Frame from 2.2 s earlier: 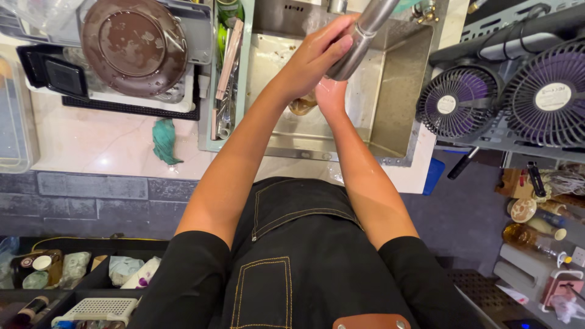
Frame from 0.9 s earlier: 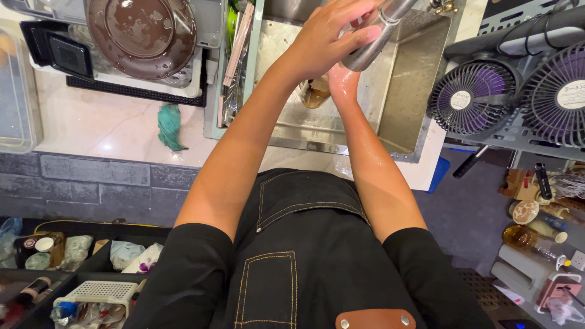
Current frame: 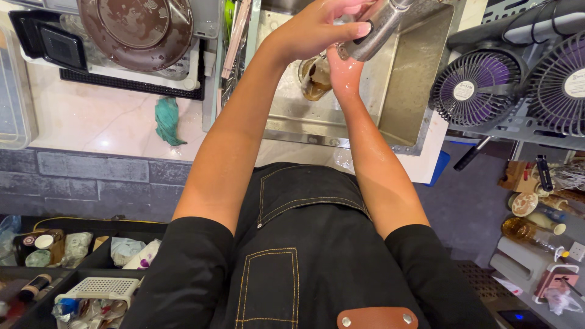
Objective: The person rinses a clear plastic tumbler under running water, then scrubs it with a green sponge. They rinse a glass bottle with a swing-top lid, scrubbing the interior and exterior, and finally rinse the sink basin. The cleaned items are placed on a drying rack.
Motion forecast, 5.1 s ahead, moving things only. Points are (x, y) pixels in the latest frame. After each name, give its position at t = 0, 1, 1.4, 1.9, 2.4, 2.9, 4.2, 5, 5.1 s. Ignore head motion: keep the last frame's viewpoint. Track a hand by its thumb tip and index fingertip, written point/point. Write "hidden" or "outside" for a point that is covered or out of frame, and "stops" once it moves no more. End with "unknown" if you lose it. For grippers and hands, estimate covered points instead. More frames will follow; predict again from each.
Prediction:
glass swing-top bottle: (322, 78) (325, 71) stops
left hand: (366, 31)/(374, 20) (292, 109)/(294, 101) stops
right hand: (330, 42)/(346, 28) (336, 40)/(346, 34) (337, 37)/(348, 28) (336, 34)/(349, 24) stops

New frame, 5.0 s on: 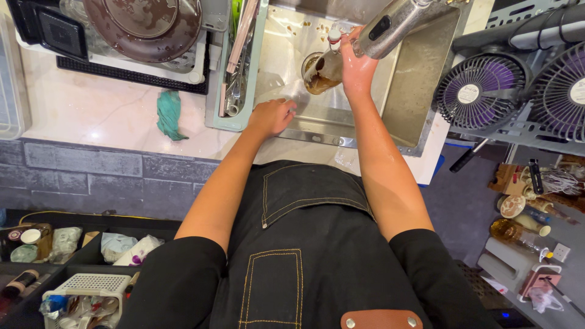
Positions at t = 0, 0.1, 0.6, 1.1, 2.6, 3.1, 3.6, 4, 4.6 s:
glass swing-top bottle: (330, 69) (329, 70) (330, 68) (331, 69) (371, 98) (399, 104) (351, 99) (354, 121) (445, 84)
steel gooseneck faucet spout: (387, 30) (387, 30) (387, 30) (387, 30) (392, 23) (414, 62) stops
left hand: (292, 114)/(292, 108) (292, 113)/(293, 106) (291, 114)/(293, 109) (292, 114)/(293, 109) (344, 23)/(347, 5) (336, 59)/(334, 34) (292, 102)/(296, 88) (351, 123)/(321, 99) (422, 90)/(414, 63)
right hand: (344, 36)/(352, 39) (343, 37)/(351, 39) (344, 36)/(351, 40) (346, 36)/(352, 42) (391, 75)/(406, 79) (418, 83)/(437, 86) (432, 72)/(432, 75) (382, 101)/(374, 91) (411, 109)/(463, 68)

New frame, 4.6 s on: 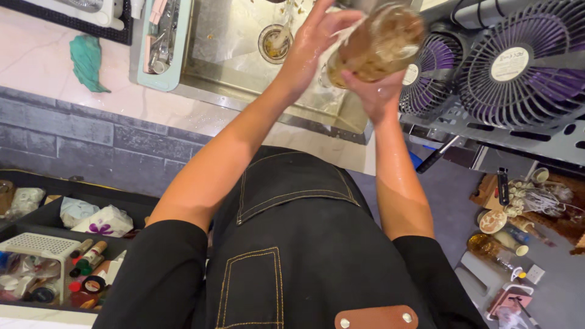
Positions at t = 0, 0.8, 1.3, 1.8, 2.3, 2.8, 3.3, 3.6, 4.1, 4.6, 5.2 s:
glass swing-top bottle: (375, 48) (401, 30) (381, 27) (371, 28) (353, 27) (361, 36) (356, 45) (358, 38) (362, 17) (370, 19) (367, 17)
left hand: (340, 46)/(342, 21) (331, 39)/(337, 34) (328, 14)/(348, 35) (347, 81)/(341, 23) (340, 76)/(327, 23) (343, 76)/(330, 20) (345, 71)/(333, 20) (344, 74)/(327, 28) (354, 67)/(328, 14) (319, 58)/(334, 1) (312, 46)/outside
right hand: (341, 73)/(392, 31) (375, 61)/outside (352, 59)/outside (346, 58)/outside (325, 66)/(377, 1) (325, 66)/outside (339, 65)/outside (338, 64)/outside (344, 48)/outside (366, 35)/outside (379, 29)/outside

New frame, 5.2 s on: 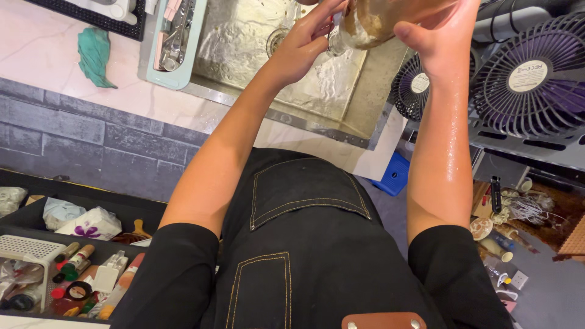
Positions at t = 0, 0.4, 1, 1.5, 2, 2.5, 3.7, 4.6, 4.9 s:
glass swing-top bottle: (384, 16) (392, 14) (405, 14) (249, 98) (213, 54) (226, 30) (238, 26) (253, 31) (243, 44)
left hand: (324, 45)/outside (324, 46)/outside (325, 48)/outside (261, 62)/(277, 56) (189, 24)/(245, 40) (233, 50)/outside (251, 56)/(240, 1) (249, 63)/(237, 19) (240, 70)/(230, 25)
right hand: (399, 30)/outside (399, 36)/outside (391, 50)/outside (258, 130)/(228, 89) outside outside (249, 2)/(252, 4) outside outside

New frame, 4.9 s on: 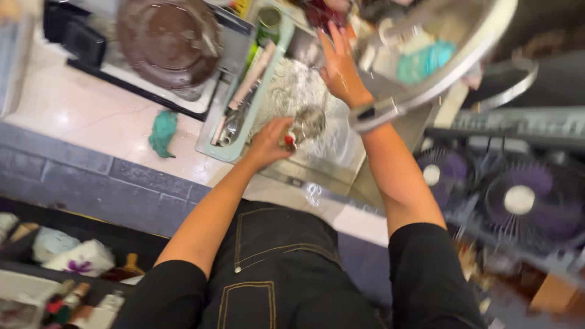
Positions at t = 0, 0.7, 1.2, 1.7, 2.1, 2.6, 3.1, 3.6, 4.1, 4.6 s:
glass swing-top bottle: (300, 135) (304, 139) (354, 176) (378, 191) (375, 182) (373, 185) (374, 185) (375, 171) (367, 152) (371, 160)
maroon mesh scrubbing cloth: (325, 13) (342, 111) (390, 179) (405, 179) (402, 198) (410, 199) (420, 204) (375, 197) (369, 205) (369, 202)
left hand: (293, 153)/(293, 121) (301, 156)/(298, 125) (348, 193)/(360, 159) (361, 215)/(385, 172) (367, 209)/(385, 168) (365, 208)/(384, 169) (364, 209)/(382, 169) (386, 174)/(386, 148) (359, 133)/(373, 138) (375, 136)/(378, 133)
right hand: (326, 65)/(324, 33) (346, 109)/(347, 94) (421, 166)/(396, 163) (428, 167)/(398, 155) (447, 191)/(429, 149) (451, 194)/(444, 180) (459, 189)/(447, 176) (401, 182)/(417, 165) (360, 196)/(373, 185) (372, 195)/(386, 178)

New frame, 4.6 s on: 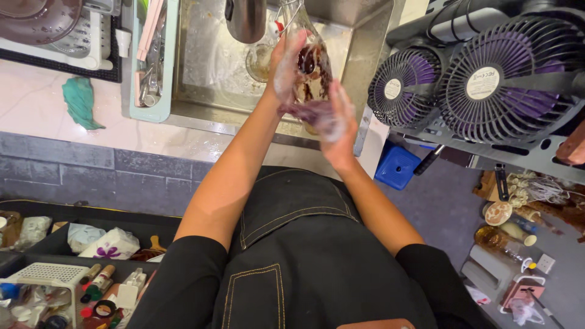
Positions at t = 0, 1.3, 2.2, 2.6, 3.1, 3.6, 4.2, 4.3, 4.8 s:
glass swing-top bottle: (309, 69) (250, 66) (256, 53) (247, 67) (256, 59) (243, 51) (265, 34) (272, 41) outside
maroon mesh scrubbing cloth: (311, 115) (293, 82) (281, 18) outside hidden hidden hidden hidden hidden
left hand: (300, 35)/(309, 33) (264, 54)/(261, 49) (271, 57)/(253, 35) (258, 70)/(239, 54) (270, 66)/(246, 37) (267, 68)/(228, 30) (275, 74)/(273, 47) (272, 78)/(268, 56) outside
right hand: (319, 109)/(329, 84) (304, 87)/(300, 66) (289, 12)/(289, 8) outside (226, 26)/(225, 33) (231, 21)/(242, 30) outside/(258, 2) (278, 6)/(273, 10) (247, 1)/outside

